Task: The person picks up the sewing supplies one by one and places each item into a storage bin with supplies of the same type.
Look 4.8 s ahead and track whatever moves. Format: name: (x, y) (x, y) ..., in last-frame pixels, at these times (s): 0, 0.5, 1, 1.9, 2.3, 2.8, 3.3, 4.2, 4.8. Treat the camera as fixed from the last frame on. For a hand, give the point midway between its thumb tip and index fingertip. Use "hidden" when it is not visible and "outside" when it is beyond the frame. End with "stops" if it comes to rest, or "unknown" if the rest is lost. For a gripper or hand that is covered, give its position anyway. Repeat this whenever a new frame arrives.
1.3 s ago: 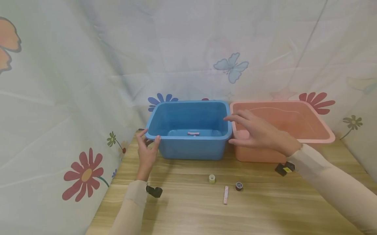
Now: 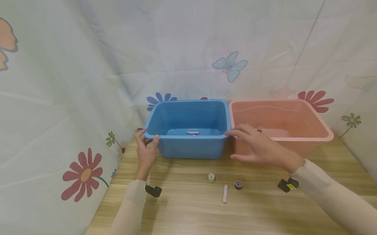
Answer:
right hand: (224, 146) (225, 153) (225, 160) (225, 169) (225, 172) (224, 177) (222, 180) (220, 185) (219, 189)

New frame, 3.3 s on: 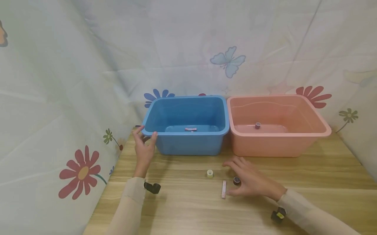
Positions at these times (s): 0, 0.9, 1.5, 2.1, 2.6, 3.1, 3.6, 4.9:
small pink and white rectangular pack: (224, 189) (224, 189) (224, 189) (224, 187) (224, 187) (224, 184) (223, 183) (222, 176)
right hand: (220, 176) (218, 182) (218, 185) (219, 185) (218, 185) (219, 182) (218, 180) (216, 175)

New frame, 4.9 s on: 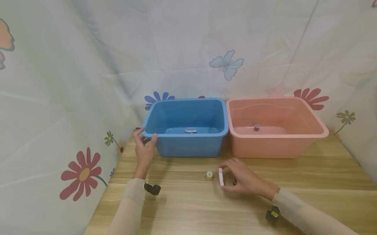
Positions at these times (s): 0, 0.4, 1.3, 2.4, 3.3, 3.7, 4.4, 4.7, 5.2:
small pink and white rectangular pack: (221, 177) (221, 175) (217, 171) (213, 167) (212, 164) (211, 161) (209, 156) (209, 151) (209, 143)
right hand: (216, 176) (215, 175) (212, 171) (209, 167) (207, 164) (206, 161) (205, 155) (205, 151) (204, 143)

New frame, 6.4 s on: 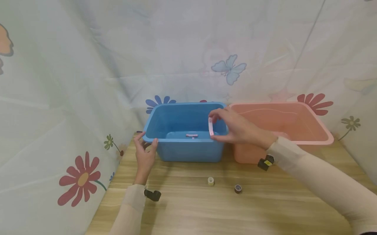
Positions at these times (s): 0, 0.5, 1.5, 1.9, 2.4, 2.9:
small pink and white rectangular pack: (211, 127) (209, 121) (205, 112) (204, 109) (201, 108) (199, 107)
right hand: (206, 128) (205, 122) (200, 113) (199, 111) (197, 109) (193, 108)

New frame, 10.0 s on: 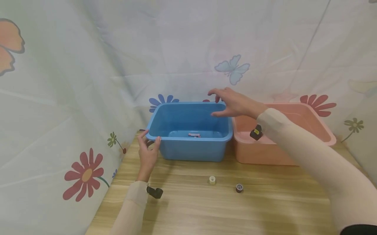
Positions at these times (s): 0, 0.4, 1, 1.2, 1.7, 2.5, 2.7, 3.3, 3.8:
right hand: (206, 106) (211, 106) (217, 108) (218, 109) (220, 112) (221, 118) (221, 119) (221, 123) (220, 128)

